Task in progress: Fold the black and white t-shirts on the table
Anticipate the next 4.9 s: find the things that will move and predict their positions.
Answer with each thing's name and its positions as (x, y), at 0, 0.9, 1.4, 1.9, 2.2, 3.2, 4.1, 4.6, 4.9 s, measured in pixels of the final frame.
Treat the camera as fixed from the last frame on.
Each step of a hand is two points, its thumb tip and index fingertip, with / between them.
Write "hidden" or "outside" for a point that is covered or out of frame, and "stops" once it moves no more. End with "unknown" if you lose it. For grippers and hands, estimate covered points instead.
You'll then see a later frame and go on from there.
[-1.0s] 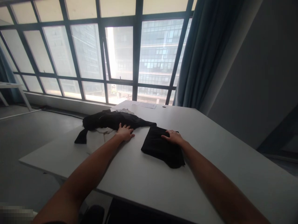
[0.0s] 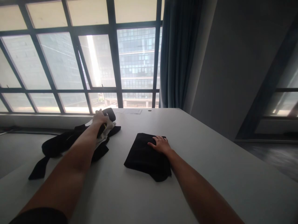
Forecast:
black Nike t-shirt: (148, 156) (148, 156) (148, 156) (147, 155) (142, 148) (134, 157) (134, 159) (130, 139) (120, 141)
heap of black and white t-shirts: (74, 141) (72, 145) (76, 139) (59, 153) stops
left hand: (112, 115)/(109, 114) (104, 141)/(104, 139) (106, 136)/(107, 136) unknown
right hand: (148, 142)/(153, 137) (149, 142)/(153, 138) (151, 141)/(155, 137) (153, 139)/(153, 135) (148, 129)/(153, 127) (154, 147)/(149, 142) (161, 137)/(159, 135) (181, 129)/(182, 127) (181, 131)/(186, 127)

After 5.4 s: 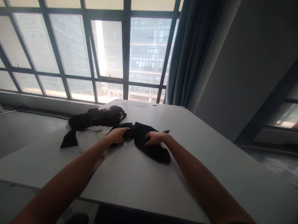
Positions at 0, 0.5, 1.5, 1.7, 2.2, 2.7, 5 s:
black Nike t-shirt: (143, 138) (131, 171) (97, 123) (93, 127) (100, 132) (99, 130) (165, 148)
left hand: (122, 140)/(129, 130) (130, 132)/(136, 123) (119, 135)/(119, 130) (114, 133)/(113, 127) (96, 119)/(89, 114) (94, 112)/(88, 115) (139, 133)/(139, 132)
right hand: (146, 147)/(147, 143) (133, 142)/(132, 133) unknown

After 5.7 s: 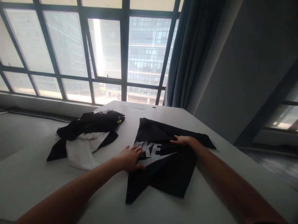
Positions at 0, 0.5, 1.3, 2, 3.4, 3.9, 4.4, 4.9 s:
black Nike t-shirt: (164, 157) (150, 163) (151, 160) (150, 156) (146, 155) (153, 149) (154, 152) (159, 153)
left hand: (144, 169)/(146, 154) (146, 145)/(143, 145) (143, 130)/(145, 128) (147, 124)/(145, 118) (141, 149)/(139, 141) (152, 145)/(149, 139) (144, 147)/(141, 140) (140, 146)/(137, 139)
right hand: (169, 142)/(173, 137) (167, 137)/(169, 134) (180, 134)/(184, 135) (179, 133)/(183, 127) unknown

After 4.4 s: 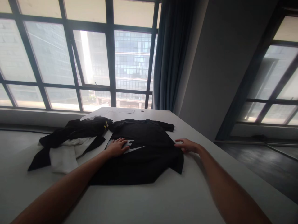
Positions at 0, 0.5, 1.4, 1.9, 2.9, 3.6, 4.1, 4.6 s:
black Nike t-shirt: (140, 151) (143, 152) (145, 167) (145, 169) (144, 167) (149, 164) stops
left hand: (129, 147)/(128, 141) (126, 147)/(124, 141) (124, 152)/(125, 149) (122, 152)/(121, 144) unknown
right hand: (174, 146)/(175, 142) (182, 150)/(174, 142) (172, 147)/(170, 146) (170, 147)/(168, 142) stops

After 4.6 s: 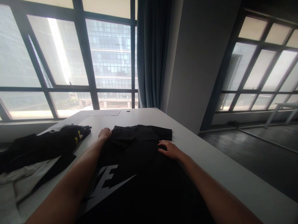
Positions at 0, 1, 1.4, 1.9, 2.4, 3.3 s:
black Nike t-shirt: (137, 175) (136, 176) (137, 176) (135, 177) (137, 171) (128, 171)
left hand: (112, 131)/(111, 133) (118, 131)/(114, 128) (122, 133)/(117, 129) (119, 145)/(120, 138) (117, 147)/(119, 141) (116, 149)/(117, 145)
right hand: (159, 150)/(158, 146) (159, 150)/(158, 146) (159, 150)/(158, 146) (159, 150)/(158, 146) (165, 136)/(169, 132) (134, 145)/(136, 142)

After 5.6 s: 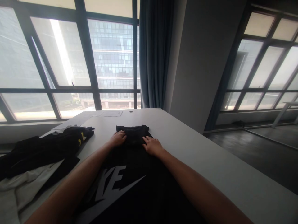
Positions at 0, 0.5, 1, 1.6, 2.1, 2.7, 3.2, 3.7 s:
black Nike t-shirt: (135, 175) (135, 176) (134, 174) (133, 175) (132, 176) (133, 175) (131, 170) (131, 158)
left hand: (127, 138)/(127, 136) (127, 144)/(128, 138) (114, 149)/(117, 137) (124, 146)/(123, 136) (126, 146)/(124, 138) (126, 142)/(124, 136) (119, 146)/(118, 139) (119, 136)/(117, 132)
right hand: (143, 145)/(143, 138) (144, 138)/(143, 138) (160, 138)/(159, 131) (145, 140)/(147, 140) (138, 146)/(139, 145) (140, 148)/(143, 139) unknown

